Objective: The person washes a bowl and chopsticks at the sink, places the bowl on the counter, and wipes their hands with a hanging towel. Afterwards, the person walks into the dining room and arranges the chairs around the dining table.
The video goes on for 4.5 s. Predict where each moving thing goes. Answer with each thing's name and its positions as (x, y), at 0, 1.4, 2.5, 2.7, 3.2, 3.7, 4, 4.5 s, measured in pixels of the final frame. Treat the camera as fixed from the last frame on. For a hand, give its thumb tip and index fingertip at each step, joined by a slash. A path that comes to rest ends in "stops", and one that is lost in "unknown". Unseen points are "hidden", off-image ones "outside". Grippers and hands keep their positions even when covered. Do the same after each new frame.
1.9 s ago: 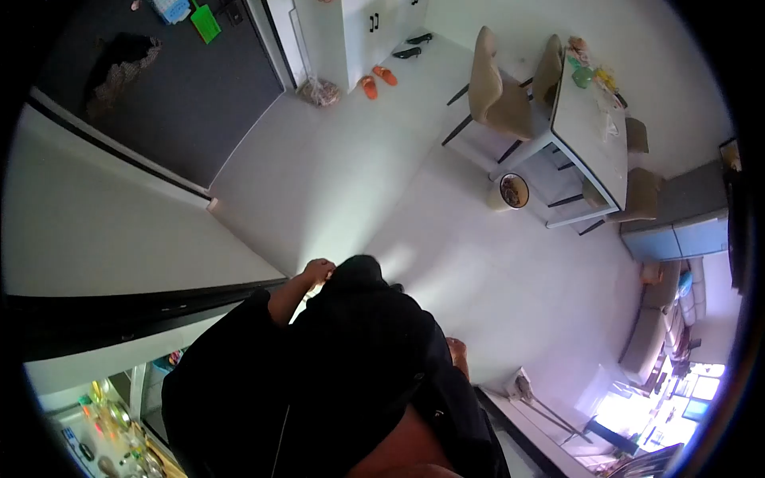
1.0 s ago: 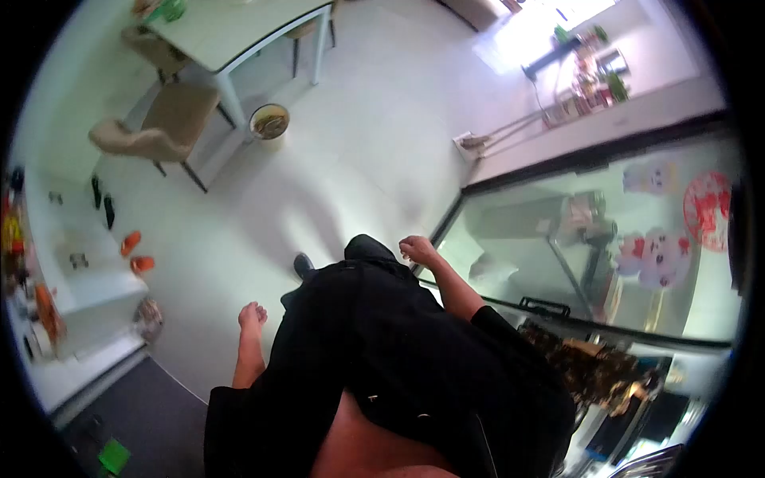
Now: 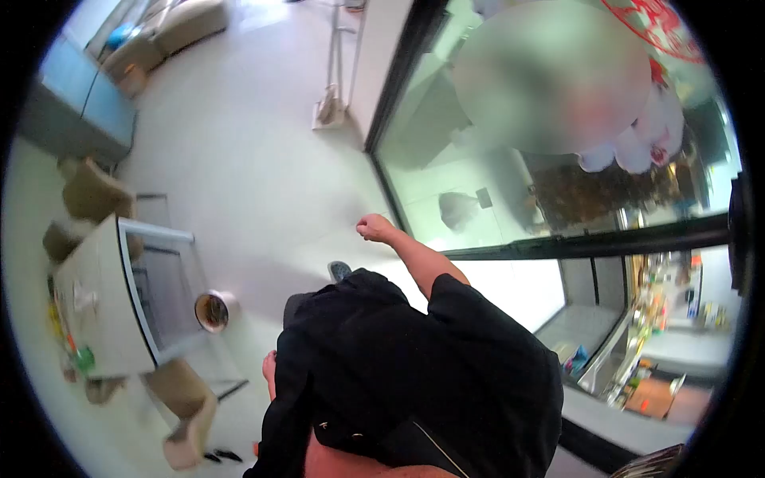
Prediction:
left hand: (279, 356)/(276, 356) (224, 273)/(223, 268) (242, 282)/(243, 276) (257, 283)/(257, 277) (285, 278)/(285, 271) (285, 263)/(285, 256) (279, 270)/(279, 265) (279, 265)/(280, 259)
right hand: (359, 230)/(360, 232) (366, 316)/(363, 323) (384, 323)/(381, 328) (398, 326)/(395, 331) (406, 364)/(407, 364) (390, 362)/(393, 361) (389, 363)/(392, 363) (382, 364)/(386, 364)

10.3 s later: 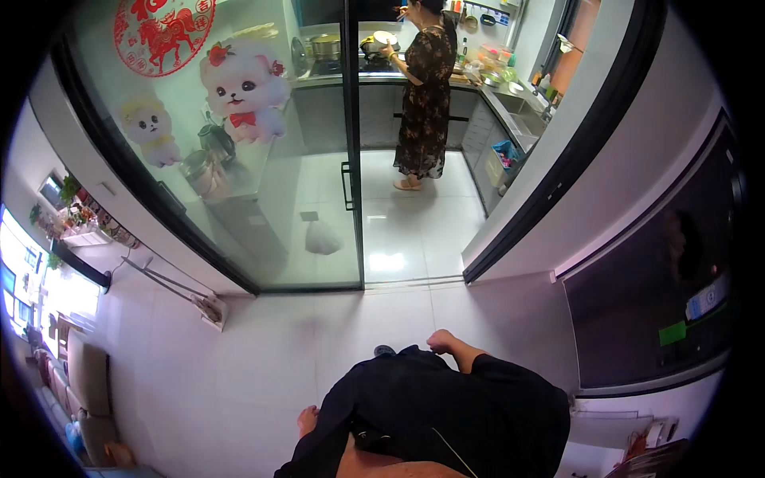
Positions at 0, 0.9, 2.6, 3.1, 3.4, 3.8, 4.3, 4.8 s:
left hand: (318, 411)/(316, 405) (321, 413)/(320, 415) (340, 410)/(338, 411) (346, 400)/(343, 398) (342, 401)/(341, 399) (340, 410)/(337, 409) (338, 416)/(337, 419) (340, 417)/(339, 418)
right hand: (435, 350)/(434, 349) (434, 353)/(436, 348) (430, 328)/(432, 328) (460, 332)/(457, 330) (455, 333)/(454, 329) (450, 340)/(448, 335) (445, 345)/(446, 341) (444, 344)/(445, 340)

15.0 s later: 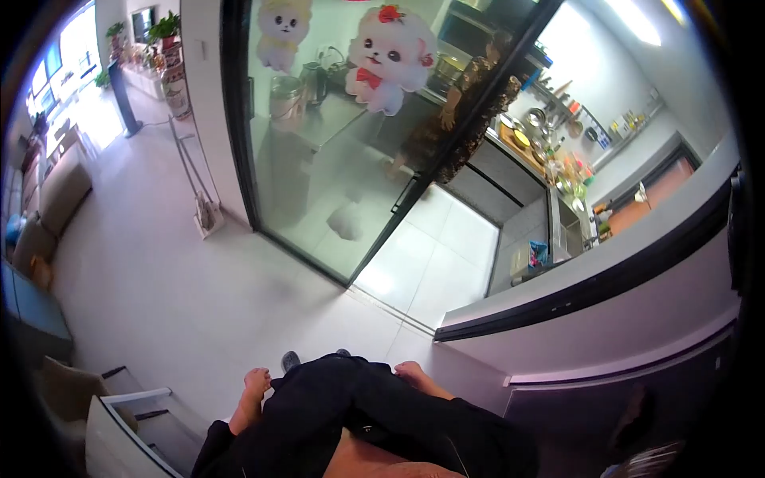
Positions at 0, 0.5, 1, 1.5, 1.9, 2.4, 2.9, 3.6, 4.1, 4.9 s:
left hand: (265, 370)/(267, 374) (249, 375)/(250, 381) (240, 380)/(244, 385) (262, 398)/(261, 399) (275, 383)/(279, 389) (272, 402)/(272, 405) (211, 412)/(217, 413) (209, 408)/(212, 408) (175, 384)/(180, 384) (115, 395)/(117, 393)
right hand: (394, 375)/(398, 375) (385, 372)/(388, 369) (371, 358)/(374, 355) (365, 337)/(364, 338) (381, 343)/(384, 344) (348, 325)/(354, 327) (272, 319)/(279, 320) (211, 287)/(216, 287) (162, 271)/(166, 273) (97, 291)/(99, 291)

